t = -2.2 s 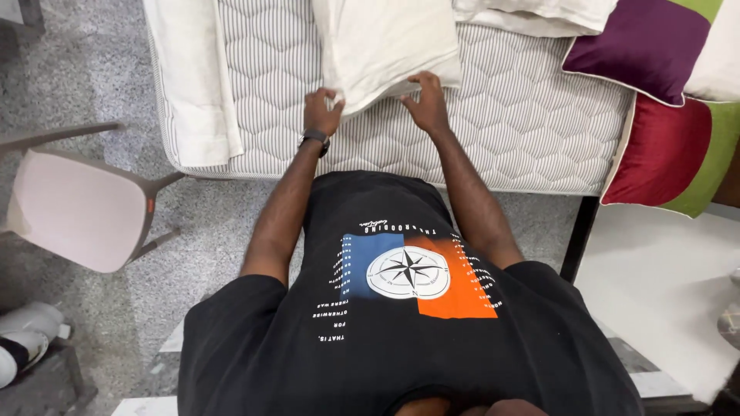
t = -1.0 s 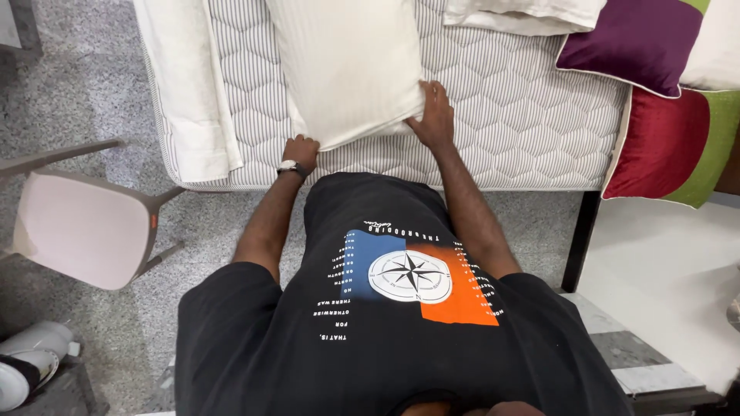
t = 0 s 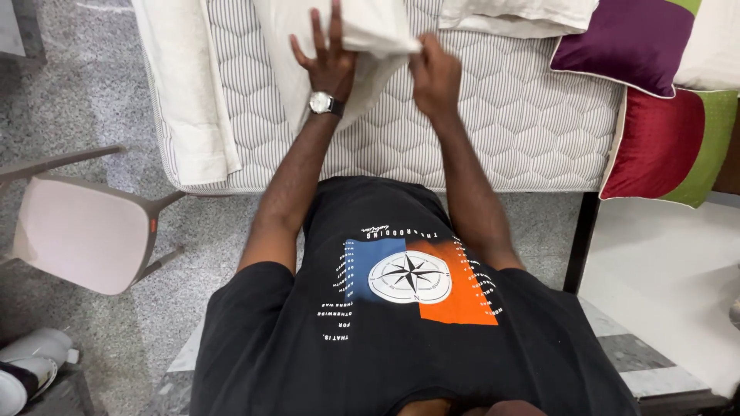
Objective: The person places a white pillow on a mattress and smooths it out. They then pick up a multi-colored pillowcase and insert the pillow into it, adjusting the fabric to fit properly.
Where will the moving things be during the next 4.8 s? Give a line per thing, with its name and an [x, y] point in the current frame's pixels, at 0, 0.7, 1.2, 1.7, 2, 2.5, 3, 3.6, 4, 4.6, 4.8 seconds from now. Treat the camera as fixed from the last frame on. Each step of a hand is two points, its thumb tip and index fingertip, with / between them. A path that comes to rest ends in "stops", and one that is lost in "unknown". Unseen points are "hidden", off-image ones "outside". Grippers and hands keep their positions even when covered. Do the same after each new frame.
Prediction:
cream white bed pillow: [353, 46] [376, 50] [373, 54] [369, 61] [370, 55] [358, 52] [383, 58] [378, 68] [368, 72] stops
left hand: [345, 40]/[346, 40] [337, 101]/[341, 98] [313, 127]/[314, 118] [318, 150]/[319, 147] [337, 142]/[325, 118] [391, 136]/[389, 115] [359, 142]/[353, 111] [346, 112]/[335, 91] [306, 137]/[310, 132] [302, 138]/[304, 135] [294, 142]/[295, 142]
right hand: [412, 48]/[409, 57] [436, 107]/[437, 104] [430, 128]/[433, 131] [438, 118]/[442, 117] [434, 89]/[430, 96] [312, 118]/[314, 98] [387, 114]/[374, 91] [379, 114]/[381, 116] [390, 118]/[392, 110] [416, 139]/[428, 136] [420, 160]/[422, 151]

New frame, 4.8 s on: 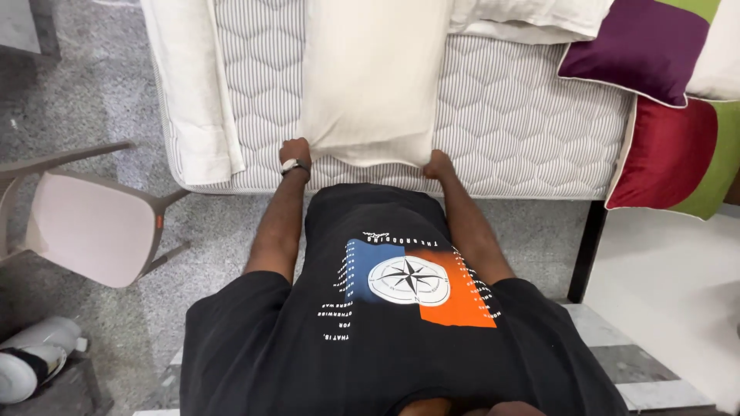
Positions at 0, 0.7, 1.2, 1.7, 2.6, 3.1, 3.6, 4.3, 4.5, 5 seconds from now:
cream white bed pillow: [373, 75] [349, 68] [338, 62] [336, 75] [337, 66] [356, 35] outside outside stops
left hand: [300, 144]/[302, 145] [283, 99]/[250, 119] [322, 146]/[308, 144] [285, 150]/[278, 142] [353, 142]/[315, 120] [348, 83]/[304, 62] outside [329, 150]/[320, 130] [338, 166]/[330, 156] [356, 196]/[350, 184]
right hand: [426, 162]/[428, 152] [369, 133]/[373, 128] outside [437, 48]/[447, 44] [427, 78]/[448, 68] [402, 70]/[415, 52] outside [416, 178]/[417, 158] [421, 185]/[425, 177] [480, 275]/[483, 276]

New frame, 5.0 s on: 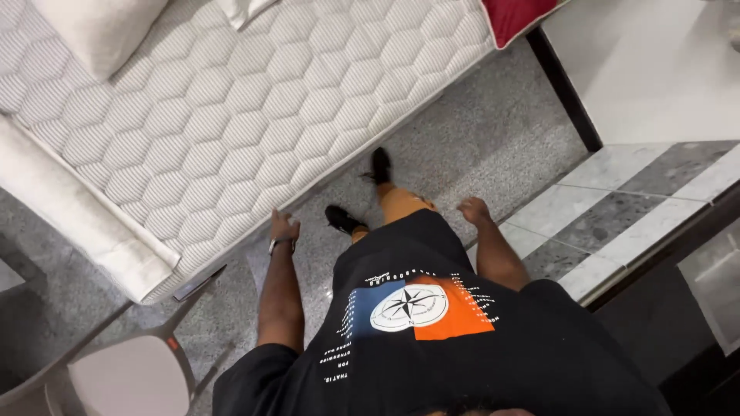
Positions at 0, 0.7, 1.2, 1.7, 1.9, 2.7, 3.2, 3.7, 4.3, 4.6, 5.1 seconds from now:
red and green cushion: [518, 16] [518, 16] [518, 16] outside outside [534, 12] [412, 71] [351, 79] [318, 37] [286, 51] [249, 81]
left hand: [302, 218]/[291, 210] [433, 93]/[423, 90] [473, 57]/[462, 60] [518, 33]/[488, 52] [522, 35]/[488, 53] [450, 104]/[447, 108] [423, 97]/[400, 79] [357, 75]/[356, 76] [331, 65]/[328, 45] [290, 68]/[289, 51] [188, 75]/[193, 79]
right hand: [456, 203]/[460, 201] [567, 102]/[564, 106] [620, 0]/outside outside outside outside [443, 84]/[446, 85] [393, 53]/[400, 42] [370, 14]/[365, 22] outside [322, 17]/[325, 28]

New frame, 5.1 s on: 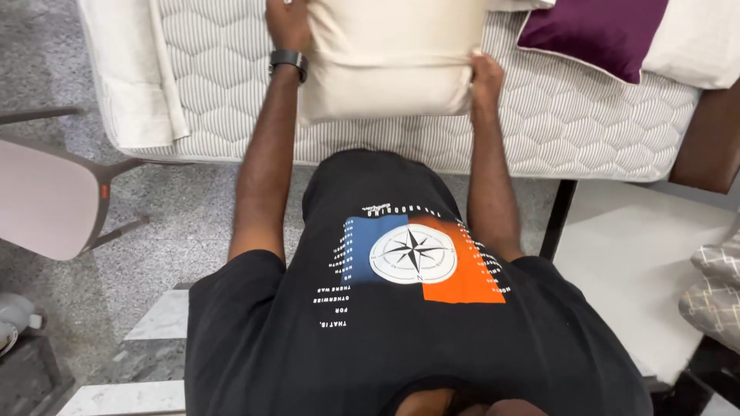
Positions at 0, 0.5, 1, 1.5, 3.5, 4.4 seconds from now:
red and green cushion: [391, 55] [371, 65] [385, 66] [389, 76] [377, 72] [364, 81]
left hand: outside/[307, 1] [375, 105]/[371, 68] [398, 89]/[385, 64] [402, 54]/[394, 59] [307, 61]/[303, 68] [314, 74]/[288, 65]
right hand: [475, 57]/[468, 68] [432, 91]/[436, 89] [435, 76]/[433, 78] [415, 71]/[417, 69] [349, 94]/[356, 94] [400, 102]/[404, 83]

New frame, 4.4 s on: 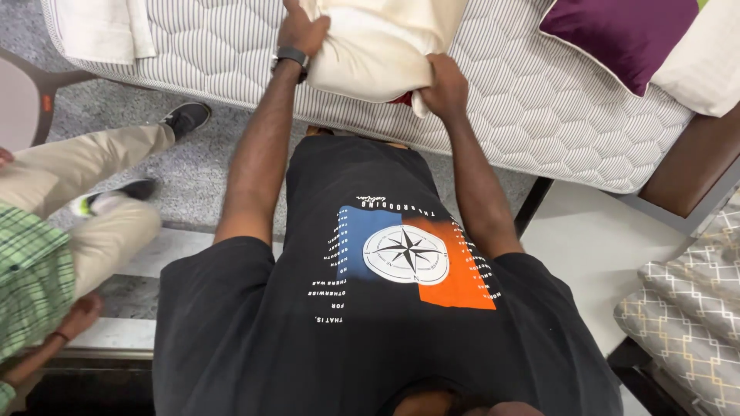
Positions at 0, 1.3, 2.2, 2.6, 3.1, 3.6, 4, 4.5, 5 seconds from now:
red and green cushion: [379, 44] [373, 59] [377, 41] [386, 41] [391, 38] [400, 24] [400, 16] outside outside
left hand: [323, 21]/[292, 2] [423, 45]/[413, 32] [432, 16]/[429, 4] [394, 59]/[413, 5] [394, 14]/outside [404, 5]/[402, 5] outside [396, 18]/outside outside
right hand: [415, 78]/[425, 57] [430, 79]/[443, 45] [434, 41]/[459, 18] [441, 20]/[460, 28] [452, 45]/[459, 26] [464, 11]/[466, 8] [445, 34]/outside outside [424, 8]/outside

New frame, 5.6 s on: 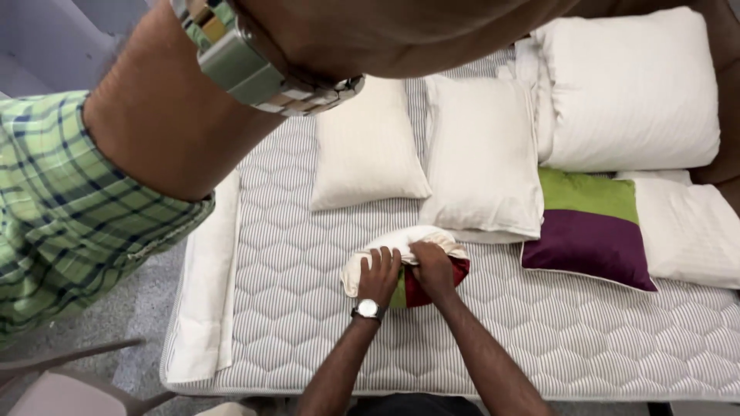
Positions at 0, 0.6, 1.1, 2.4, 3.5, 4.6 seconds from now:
red and green cushion: [405, 268] [412, 253] [402, 256] [409, 254] [411, 255] [410, 263]
left hand: [393, 264]/[393, 246] [385, 278]/[392, 238] [387, 268]/[388, 234] [399, 265]/[403, 248] [392, 261]/[394, 247] [377, 274]/[382, 261]
right hand: [413, 257]/[410, 240] [419, 252]/[415, 230] [415, 247]/[419, 226] [412, 249]/[408, 233] [415, 272]/[408, 241] [419, 280]/[418, 261]

